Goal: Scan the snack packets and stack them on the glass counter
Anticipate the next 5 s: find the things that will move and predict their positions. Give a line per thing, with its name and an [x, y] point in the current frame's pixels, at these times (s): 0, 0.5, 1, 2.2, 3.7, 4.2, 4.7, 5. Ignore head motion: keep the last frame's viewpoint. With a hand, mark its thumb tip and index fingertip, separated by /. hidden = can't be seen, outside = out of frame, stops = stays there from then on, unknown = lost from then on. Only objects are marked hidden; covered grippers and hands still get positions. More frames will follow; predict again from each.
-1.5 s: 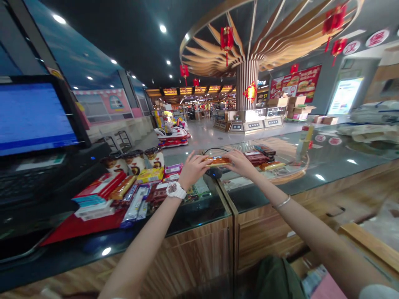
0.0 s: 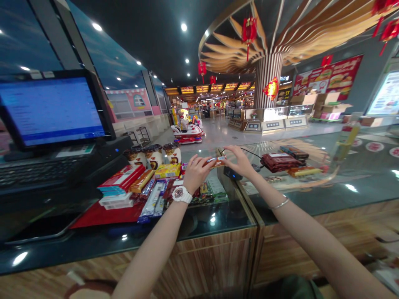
gold-orange snack bar: [214, 162] [215, 161] [217, 162] [219, 163] [215, 160] [213, 159] [207, 156] [204, 156]
dark handheld barcode scanner: [233, 173] [233, 173] [233, 173] [233, 173] [234, 171] [234, 171] [230, 162] [238, 157]
left hand: [208, 168]/[216, 162] [208, 168]/[216, 161] [209, 168]/[216, 161] [211, 167]/[219, 160] [209, 166]/[212, 159] [207, 167]/[211, 159] [202, 163]/[205, 156] [200, 162]/[203, 156]
right hand: [223, 161]/[221, 150] [226, 155]/[225, 158] [225, 156]/[228, 157] [226, 154]/[228, 157] [243, 177]/[234, 169] [243, 176]/[235, 168] [237, 171]/[231, 161] [237, 166]/[234, 155]

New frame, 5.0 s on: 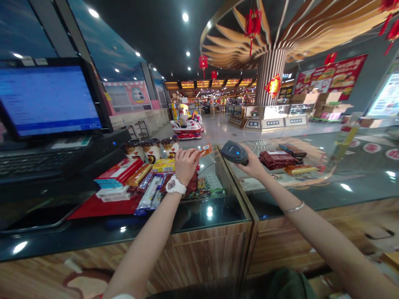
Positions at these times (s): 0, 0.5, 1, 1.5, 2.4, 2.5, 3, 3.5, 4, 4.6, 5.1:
gold-orange snack bar: [202, 151] [200, 153] [200, 153] [202, 154] [207, 156] [208, 158] [209, 163] [176, 175] [148, 169] [142, 172] [144, 174]
dark handheld barcode scanner: [235, 153] [233, 155] [232, 156] [231, 158] [232, 171] stops
left hand: [198, 158]/[201, 152] [196, 159]/[199, 153] [196, 159]/[199, 152] [199, 159]/[201, 153] [202, 162]/[206, 156] [203, 163]/[207, 157] [206, 168]/[209, 161] [173, 180]/[176, 172] [143, 175]/[144, 170] [140, 178]/[138, 177] [142, 182]/[142, 175]
right hand: [235, 163]/[232, 152] [234, 165]/[230, 157] [233, 167]/[230, 158] [236, 169]/[231, 156] [241, 167]/[232, 159] [237, 164]/[229, 153] [213, 167]/[209, 160] [188, 172]/[181, 169] [156, 179]/[145, 169] [159, 181]/[148, 172] [157, 184]/[147, 174]

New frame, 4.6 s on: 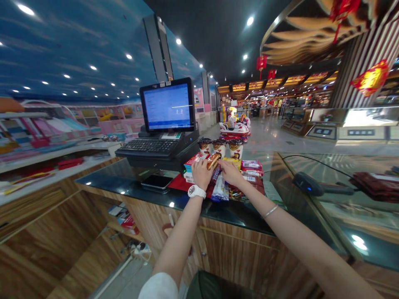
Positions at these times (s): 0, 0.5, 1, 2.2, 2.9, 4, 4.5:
gold-orange snack bar: [213, 161] [214, 163] [217, 169] [214, 163] stops
left hand: [212, 166]/[210, 164] [213, 169]/[213, 164] [216, 172]/[219, 167] [243, 175]/[244, 161] [341, 196]/[348, 179] outside outside
right hand: [225, 172]/[216, 162] [223, 174]/[215, 163] [225, 173]/[219, 164] [252, 178]/[246, 162] [358, 200]/[349, 176] outside outside

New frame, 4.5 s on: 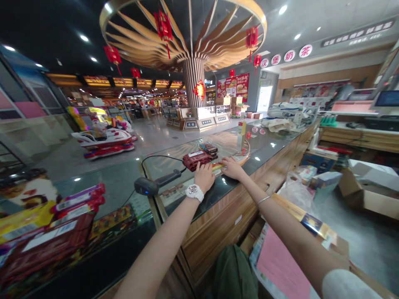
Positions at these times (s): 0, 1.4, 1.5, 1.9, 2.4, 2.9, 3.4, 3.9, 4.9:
gold-orange snack bar: [217, 167] [177, 171] [168, 173] [135, 180] [119, 190] [121, 188] [121, 188] [125, 189] [120, 188]
left hand: [214, 173]/[213, 167] [168, 179]/[175, 171] [159, 181]/[167, 173] [127, 190]/[135, 180] [111, 199]/[119, 190] [109, 200]/[117, 185] [110, 202]/[123, 186] [112, 201]/[124, 186] [107, 201]/[118, 188]
right hand: [222, 170]/[218, 164] [179, 175]/[176, 163] [171, 177]/[166, 165] [141, 183]/[132, 171] [122, 195]/[116, 177] [128, 185]/[135, 178] [131, 178]/[138, 176] [135, 175]/[142, 175] [134, 180]/[141, 178]

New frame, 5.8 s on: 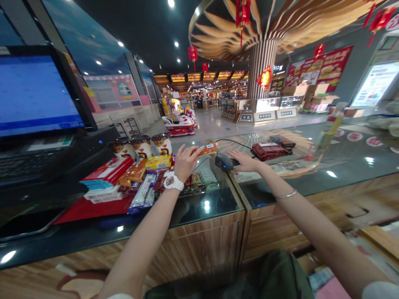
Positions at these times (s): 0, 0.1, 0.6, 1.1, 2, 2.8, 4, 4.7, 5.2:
gold-orange snack bar: [206, 149] [206, 149] [206, 149] [197, 144] [191, 145] [191, 146] [201, 148] [202, 149] [210, 153]
dark handheld barcode scanner: [226, 163] [225, 162] [225, 163] [219, 152] [220, 146] [221, 146] [227, 160] [224, 162] [229, 164]
left hand: [197, 157]/[203, 150] [197, 157]/[203, 150] [196, 157]/[204, 150] [190, 152]/[194, 144] [187, 152]/[190, 146] [187, 152]/[190, 146] [195, 155]/[199, 150] [196, 155]/[199, 151] [203, 160]/[208, 154]
right hand: [233, 170]/[226, 152] [232, 172]/[226, 154] [234, 167]/[226, 159] [228, 160]/[220, 148] [223, 155]/[227, 159] [223, 155]/[224, 157] [238, 162]/[227, 158] [233, 164]/[223, 159] [219, 160]/[216, 145]

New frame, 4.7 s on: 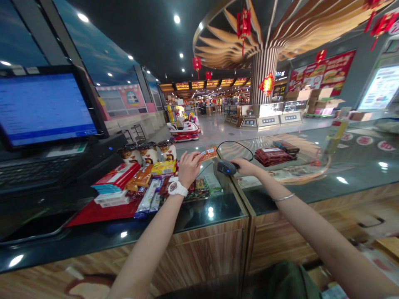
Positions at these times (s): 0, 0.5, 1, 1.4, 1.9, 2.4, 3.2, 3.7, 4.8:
gold-orange snack bar: [206, 154] [214, 159] [204, 167] [166, 171] [141, 171] [142, 183] [138, 179] [135, 176] [135, 176]
left hand: [201, 161]/[204, 156] [208, 165]/[212, 159] [200, 172]/[204, 167] [169, 175]/[169, 170] [143, 176]/[143, 173] [139, 179]/[140, 177] [149, 179]/[151, 170] [194, 175]/[194, 165] [271, 161]/[271, 151]
right hand: [237, 169]/[227, 164] [223, 166]/[220, 151] [212, 167]/[207, 159] [183, 170]/[172, 163] [158, 180]/[146, 171] [150, 186]/[140, 177] [164, 183]/[150, 173] [205, 173]/[193, 161] [282, 162]/[279, 149]

